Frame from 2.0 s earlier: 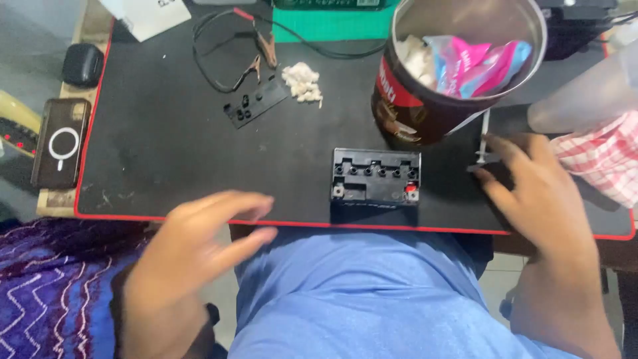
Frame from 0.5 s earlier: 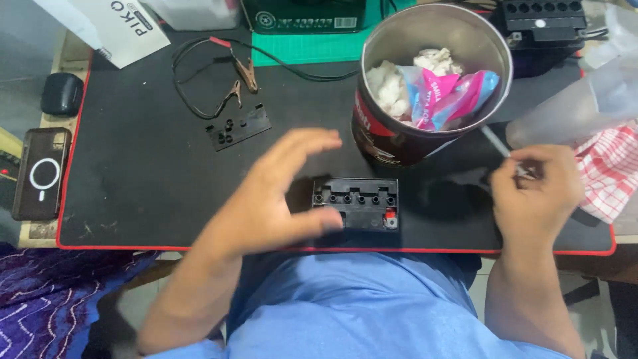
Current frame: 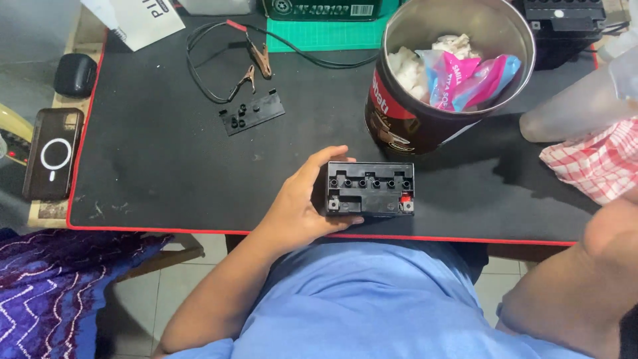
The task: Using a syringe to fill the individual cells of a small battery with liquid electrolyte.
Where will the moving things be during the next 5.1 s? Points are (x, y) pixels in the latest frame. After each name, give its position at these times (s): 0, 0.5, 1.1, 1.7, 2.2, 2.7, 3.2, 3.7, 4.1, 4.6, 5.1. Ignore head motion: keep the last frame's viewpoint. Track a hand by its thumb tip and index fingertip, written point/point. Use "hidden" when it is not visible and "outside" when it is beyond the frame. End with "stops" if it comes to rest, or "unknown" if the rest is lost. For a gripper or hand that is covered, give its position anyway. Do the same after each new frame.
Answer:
small clear plastic syringe: (514, 148) (501, 155) (433, 161) (426, 166) (420, 169) (395, 173) (394, 181) (399, 178) (398, 179) (396, 179) (401, 173)
small black battery with open cells: (371, 189) (378, 183) (378, 183) (377, 184) (379, 185) (352, 192) stops
left hand: (359, 223)/(345, 150) (357, 222)/(365, 158) (387, 155)/(386, 141) (379, 196)/(407, 158) (357, 217)/(403, 168) (357, 207)/(392, 152) (376, 189)/(404, 181) (386, 190)/(400, 184) stops

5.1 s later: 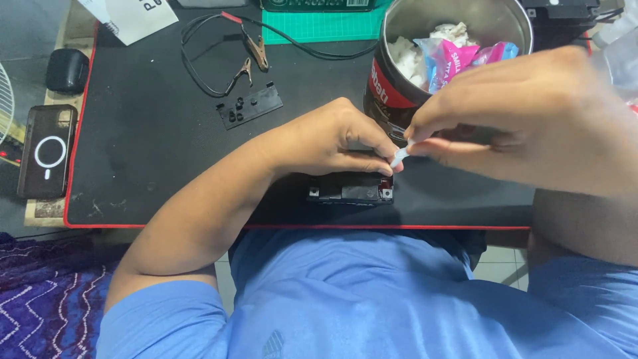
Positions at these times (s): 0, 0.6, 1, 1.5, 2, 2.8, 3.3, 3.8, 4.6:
small clear plastic syringe: (400, 157) (406, 152) (401, 153) (407, 151) (419, 141) (554, 20) (517, 4) (518, 17) (392, 153)
left hand: (389, 175)/(400, 168) (389, 174)/(399, 167) (388, 174)/(395, 171) (387, 174)/(404, 158) (372, 119)/(404, 129) (373, 117)/(377, 135) (372, 120)/(378, 138) (372, 118)/(377, 135) (371, 126)/(361, 122)
right hand: (411, 142)/(421, 140) (419, 118)/(437, 101) (414, 172)/(420, 98) (401, 169)/(426, 94) (413, 159)/(494, 74) (569, 1)/(553, 10) outside outside (396, 151)/(414, 132)

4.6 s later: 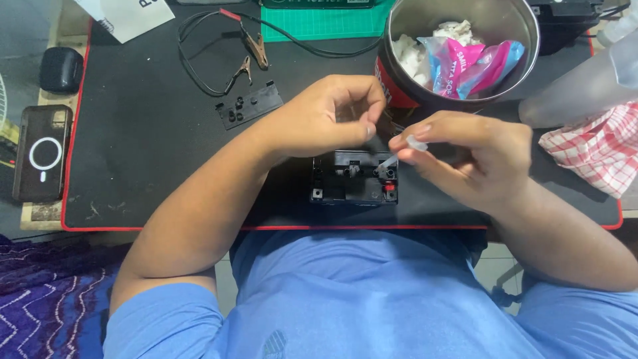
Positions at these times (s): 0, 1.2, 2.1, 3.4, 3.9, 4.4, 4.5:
small clear plastic syringe: (399, 156) (393, 154) (397, 160) (377, 160) (353, 163) (357, 154) (356, 154)
left hand: (376, 127)/(366, 123) (380, 178)/(386, 169) (349, 119)/(374, 131) (327, 71)/(344, 81) (349, 175)/(363, 153) (355, 176)/(352, 163) (353, 177)/(351, 165)
right hand: (402, 153)/(421, 134) (394, 169)/(417, 103) (398, 174)/(442, 111) (386, 161)/(411, 133) (358, 160)/(352, 147) (372, 118)/(380, 113) (373, 125)/(383, 107)

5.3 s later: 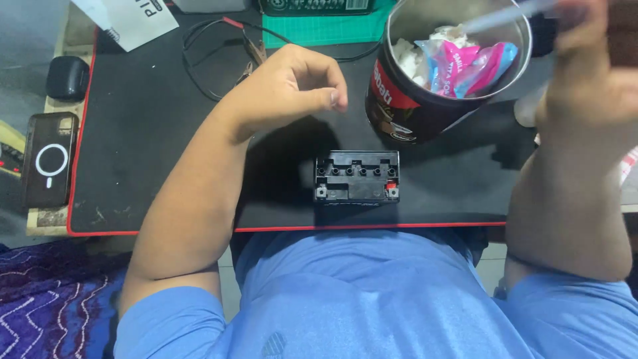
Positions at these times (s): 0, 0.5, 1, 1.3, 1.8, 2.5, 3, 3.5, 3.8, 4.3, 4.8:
small clear plastic syringe: (513, 13) (494, 19) hidden hidden hidden hidden hidden hidden (468, 136) (401, 146) (396, 146)
translucent flip-lid plastic container: (528, 110) (528, 110) (528, 110) (528, 110) outside outside outside (534, 65) (373, 33) (306, 52) (299, 61)
left hand: (339, 97)/(342, 109) (357, 99)/(362, 98) (385, 126)/(380, 24) (414, 124)/outside (407, 126)/outside (406, 103)/outside outside (276, 75)/outside (350, 167)/(341, 18) (329, 122)/(317, 30) (321, 118)/(315, 68)
right hand: (591, 9)/outside outside outside (609, 96)/outside (573, 102)/(614, 58) (575, 96)/(628, 49) (629, 112)/outside (523, 120)/(512, 7) (358, 108)/outside (298, 117)/(302, 22) (295, 114)/(289, 44)

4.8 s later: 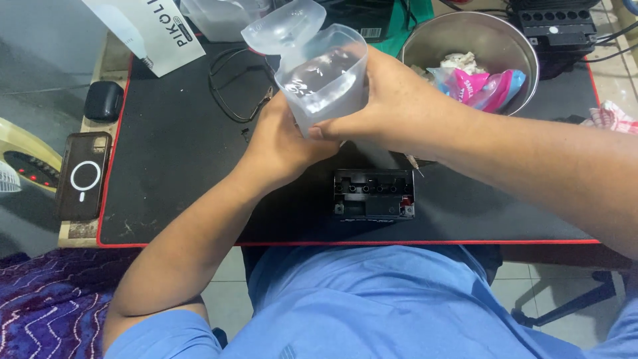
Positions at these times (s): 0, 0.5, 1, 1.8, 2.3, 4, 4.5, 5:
small clear plastic syringe: (412, 162) (426, 124) hidden hidden hidden (392, 20) hidden hidden
brown Nabati tin can: (464, 82) (464, 82) (464, 82) (489, 94) (552, 87) (524, 98) stops
translucent flip-lid plastic container: (323, 85) (327, 99) (340, 110) (336, 107) (338, 105) (337, 110) stops
left hand: (340, 135)/(334, 90) (341, 144)/(339, 83) (347, 152)/(341, 91) (341, 149)/(345, 93) (344, 147)/(348, 91) (329, 163)/(327, 91) (289, 167)/(276, 135) (263, 21)/(249, 57)
right hand: (317, 132)/(312, 69) (349, 115)/(355, 31) (499, 129)/(495, 102) (535, 140)/(527, 131) (600, 123)/(599, 111) outside unknown

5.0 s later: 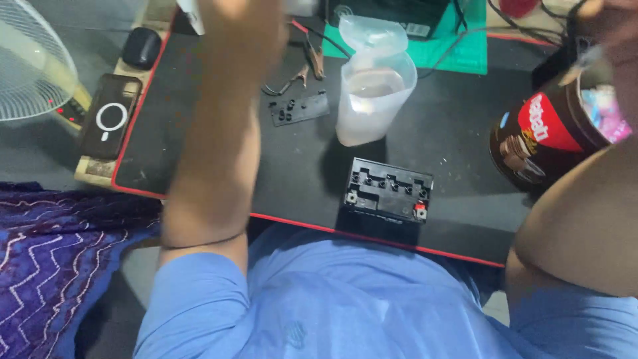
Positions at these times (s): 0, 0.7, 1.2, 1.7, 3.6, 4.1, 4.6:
small clear plastic syringe: hidden (419, 1) (402, 15) (384, 29) (378, 42) (378, 40) (379, 36)
left hand: outside/(303, 23) (341, 1)/(350, 12) (312, 18)/(318, 31) (379, 52)/(378, 19) (379, 53)/(379, 45) (380, 54)/(380, 46) (375, 48)/(380, 41)
right hand: (631, 4)/(606, 7) outside unknown

